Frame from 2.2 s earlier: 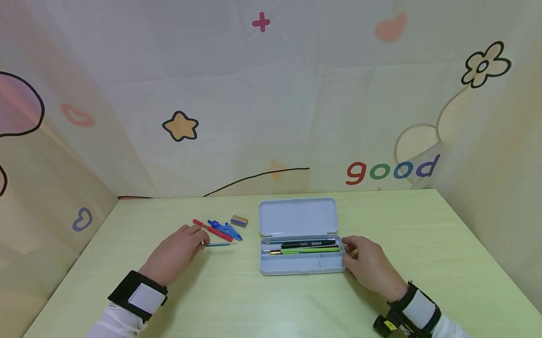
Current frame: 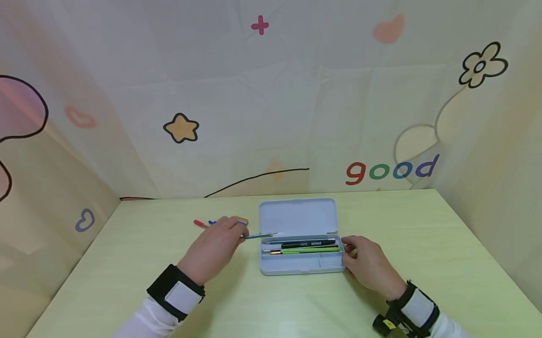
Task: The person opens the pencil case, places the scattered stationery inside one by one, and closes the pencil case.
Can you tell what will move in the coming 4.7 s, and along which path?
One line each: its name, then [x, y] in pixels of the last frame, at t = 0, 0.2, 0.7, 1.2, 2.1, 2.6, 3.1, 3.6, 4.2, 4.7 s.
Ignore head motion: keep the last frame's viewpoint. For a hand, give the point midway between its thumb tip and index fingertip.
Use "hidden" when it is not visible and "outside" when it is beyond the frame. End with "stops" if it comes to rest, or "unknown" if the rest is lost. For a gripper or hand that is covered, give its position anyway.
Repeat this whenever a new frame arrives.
teal pencil: [250, 238] [255, 237] [270, 234] [282, 232] [296, 231] [301, 233] [306, 235] [309, 237] [310, 237] [315, 238]
left hand: [251, 234] [256, 234] [268, 233] [279, 232] [294, 230] [300, 230] [304, 230] [308, 233] stops

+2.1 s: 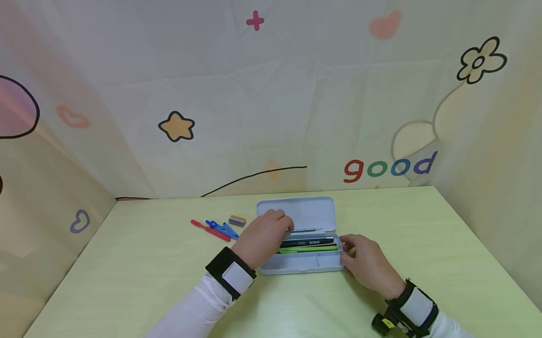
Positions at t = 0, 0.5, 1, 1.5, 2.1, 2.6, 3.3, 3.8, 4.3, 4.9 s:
teal pencil: [294, 231] [298, 232] [304, 234] [307, 236] [308, 236] [312, 237] [314, 237] [313, 237] [300, 238] [300, 238]
left hand: [292, 229] [298, 229] [302, 229] [306, 231] [305, 233] [308, 233] [309, 234] [307, 234] [304, 233] [298, 231]

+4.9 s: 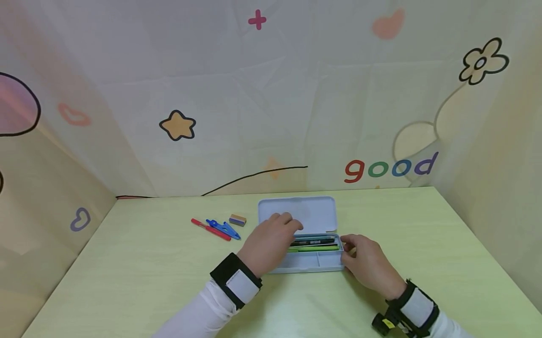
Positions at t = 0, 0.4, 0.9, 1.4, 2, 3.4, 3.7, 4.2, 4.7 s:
left hand: [299, 230] [291, 229] [275, 227] [257, 225] [239, 226] [222, 227] [222, 228] [221, 231] [219, 235]

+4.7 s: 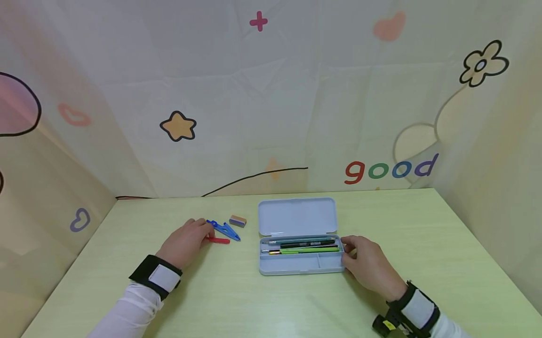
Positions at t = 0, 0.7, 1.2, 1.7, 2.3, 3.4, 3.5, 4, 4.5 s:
red pen: [208, 239] [208, 242] [212, 242] [223, 240] [238, 239] [267, 233] [270, 233] [281, 231] [290, 230]
left hand: [219, 236] [216, 240] [221, 239] [230, 238] [245, 237] [269, 231] [272, 231] [282, 230] [292, 230]

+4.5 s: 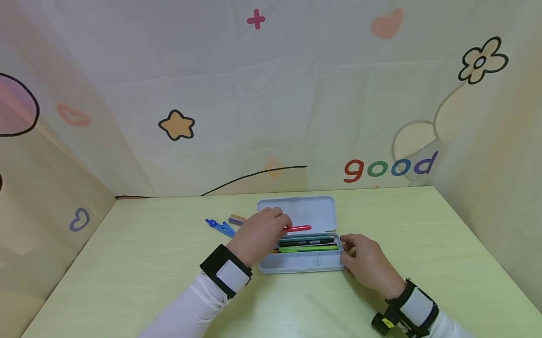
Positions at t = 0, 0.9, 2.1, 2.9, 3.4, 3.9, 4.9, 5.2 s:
red pen: [289, 229] [301, 231] [311, 237] [313, 240] [313, 241] [313, 242] [308, 243] [308, 243]
left hand: [291, 229] [302, 230] [311, 234] [313, 236] [314, 237] [314, 237] [311, 235] [305, 233]

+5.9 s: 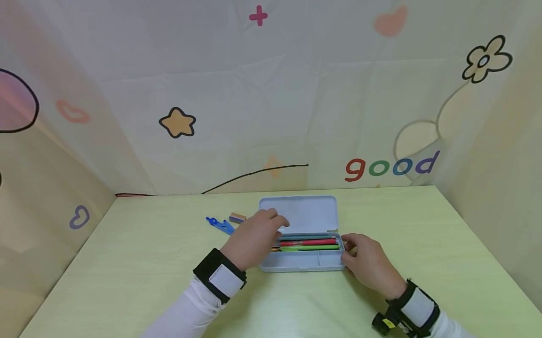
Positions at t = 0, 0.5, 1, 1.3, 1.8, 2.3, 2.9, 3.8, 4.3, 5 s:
blue drawing compass: [224, 226] [224, 226] [224, 226] [224, 226] [224, 226] [214, 225] [211, 228] [210, 230] [210, 231] [221, 233]
left hand: [286, 228] [269, 227] [251, 225] [243, 225] [234, 224] [235, 224] [232, 227] [231, 230] [233, 233] [247, 235]

